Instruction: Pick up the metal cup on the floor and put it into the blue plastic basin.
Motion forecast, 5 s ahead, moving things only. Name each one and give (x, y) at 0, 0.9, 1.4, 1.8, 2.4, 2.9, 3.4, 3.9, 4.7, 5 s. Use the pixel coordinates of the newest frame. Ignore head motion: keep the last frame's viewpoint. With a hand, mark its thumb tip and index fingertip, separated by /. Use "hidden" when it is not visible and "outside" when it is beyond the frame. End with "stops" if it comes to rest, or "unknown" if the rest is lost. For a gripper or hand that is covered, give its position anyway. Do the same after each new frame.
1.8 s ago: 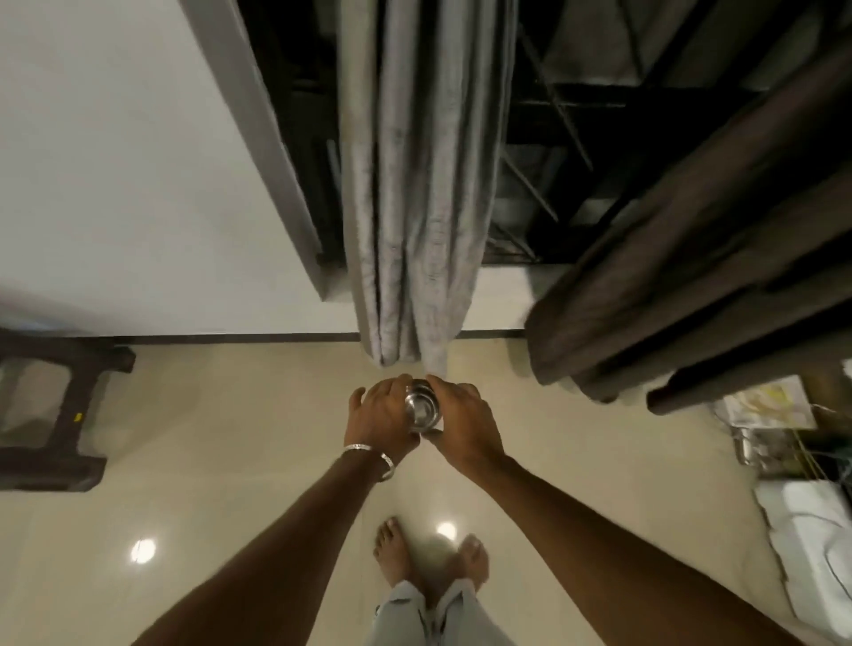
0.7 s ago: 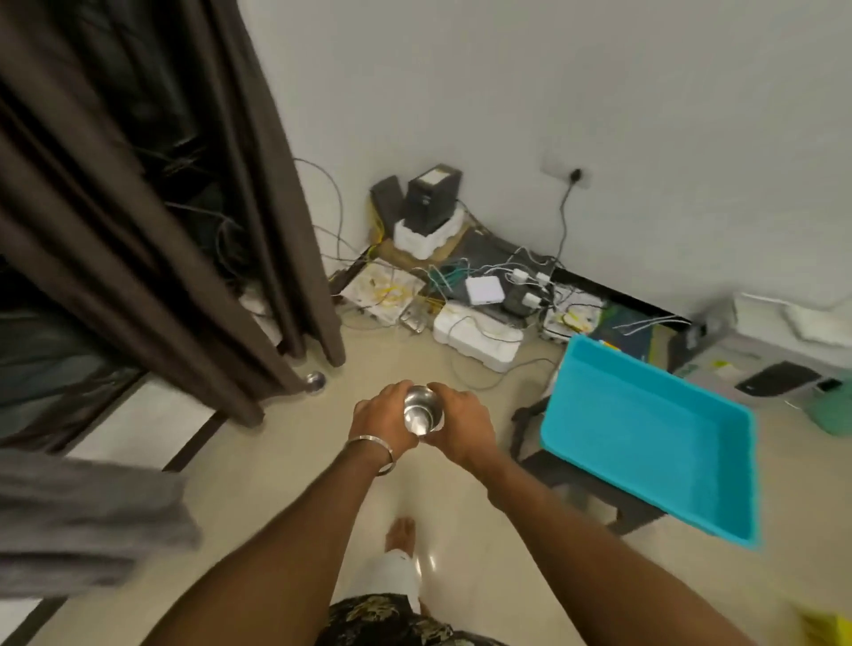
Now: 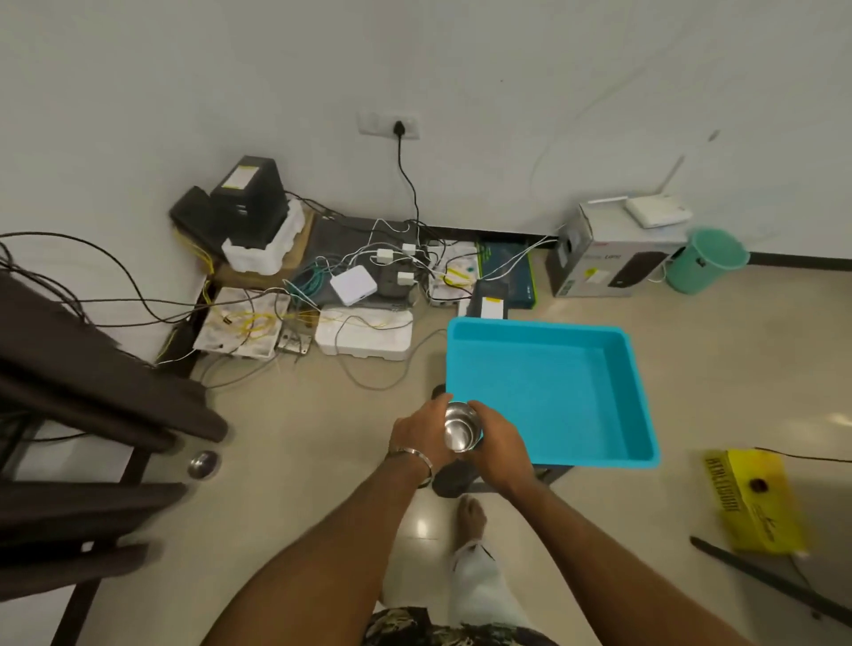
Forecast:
steel cup: (461, 428) (481, 426) stops
left hand: (468, 443)/(454, 399) (485, 441)/(469, 405) (485, 449)/(468, 408) (484, 445)/(469, 406) (477, 414)/(453, 377) (426, 446)/(377, 412) (405, 643)/outside outside outside outside
right hand: (449, 442)/(460, 417) (487, 438)/(485, 407) (485, 447)/(486, 404) (485, 444)/(487, 404) (476, 415)/(484, 373) (442, 432)/(417, 380) (416, 598)/(355, 572) outside outside outside

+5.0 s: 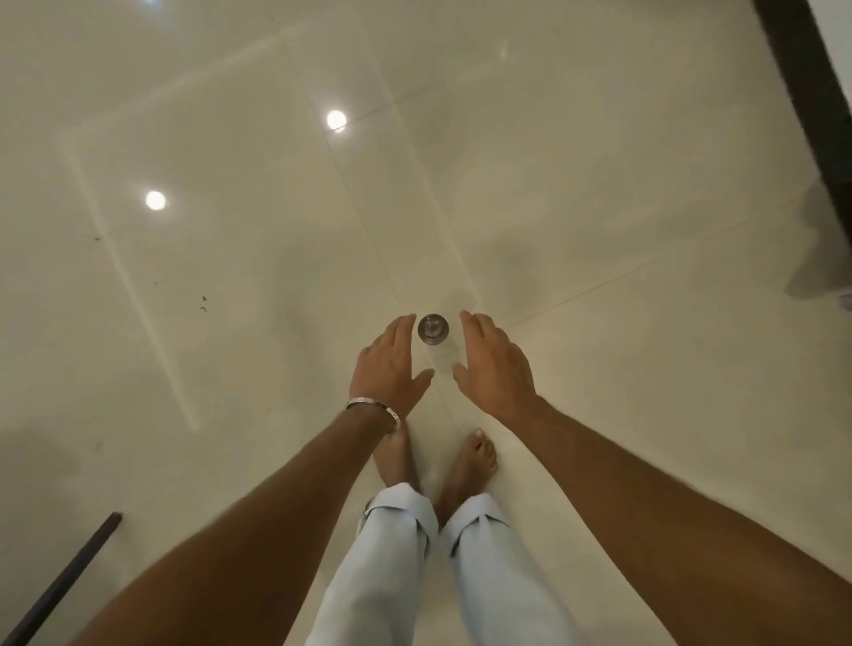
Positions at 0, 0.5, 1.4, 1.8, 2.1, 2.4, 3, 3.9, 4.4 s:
narrow steel cup: (433, 329) (433, 329) (458, 311) (536, 332) (653, 415) (843, 624) outside hidden outside
left hand: (429, 371)/(410, 316) (421, 354)/(415, 309) (449, 327)/(452, 293) (520, 348)/(529, 305) (624, 420)/(647, 377) (784, 589)/(832, 532) outside outside outside
right hand: (456, 365)/(466, 313) (442, 350)/(442, 303) (459, 333)/(466, 283) (528, 364)/(553, 296) (627, 444)/(679, 373) (770, 624)/outside outside outside outside

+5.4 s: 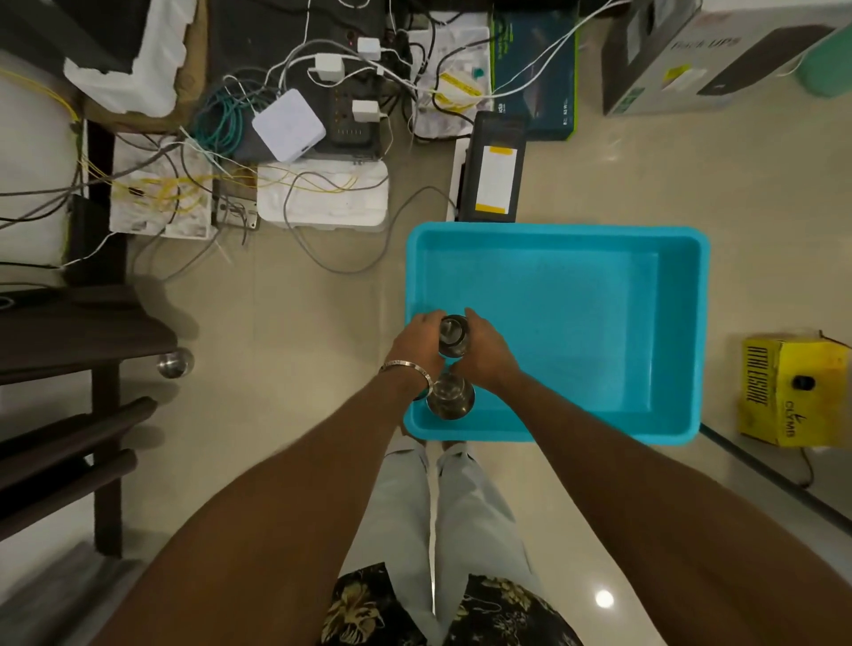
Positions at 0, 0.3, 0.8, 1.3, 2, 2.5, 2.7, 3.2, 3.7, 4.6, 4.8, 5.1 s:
wide steel cup: (173, 364) (173, 364) (173, 364) (173, 364) (173, 364) (173, 364) (173, 364) (173, 364) (173, 364) (135, 385) (106, 399) (71, 423)
left hand: (443, 353)/(445, 323) (449, 359)/(434, 306) (371, 379)/(321, 323) (151, 503)/(70, 464) outside (32, 457)/outside (84, 427)/(50, 420) (163, 389)/(135, 385) (189, 375)/(155, 372) (140, 399)/(118, 394) (115, 415)/(86, 409) (79, 439)/(46, 433)
right hand: (448, 369)/(469, 309) (448, 367)/(471, 303) (396, 365)/(412, 301) (180, 478)/(150, 410) outside (41, 435)/(19, 406) (77, 413)/(54, 391) (164, 377)/(142, 361) (189, 364)/(165, 345) (145, 396)/(130, 372) (116, 411)/(99, 385) (83, 440)/(64, 407)

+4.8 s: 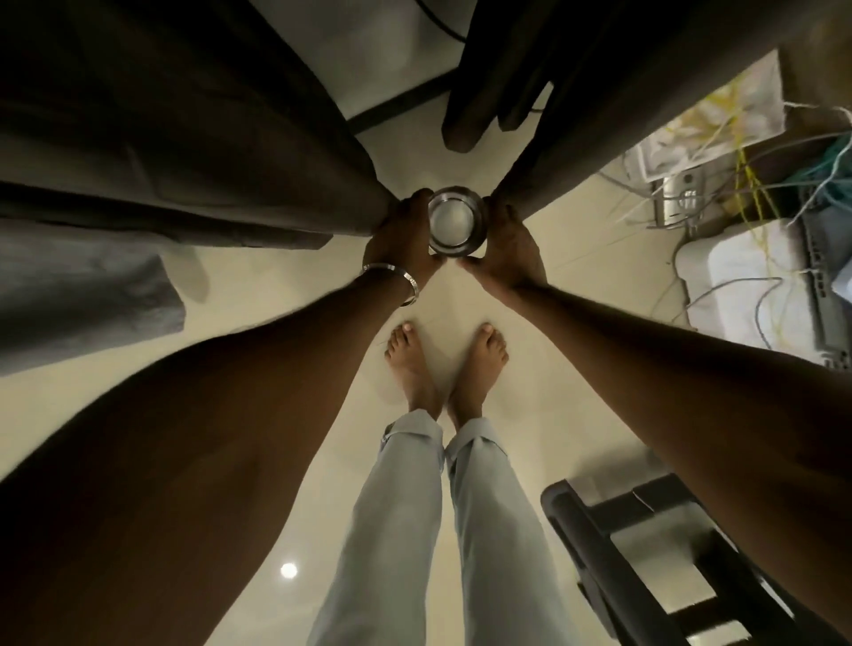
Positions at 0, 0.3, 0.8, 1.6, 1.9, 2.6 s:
wide steel cup: (454, 221) (478, 267) (609, 507) outside outside outside
left hand: (447, 259)/(433, 203) (477, 316)/(455, 244) (602, 580)/(589, 472) outside outside outside
right hand: (455, 257)/(480, 207) (474, 318)/(515, 255) (598, 598)/(674, 523) outside outside outside

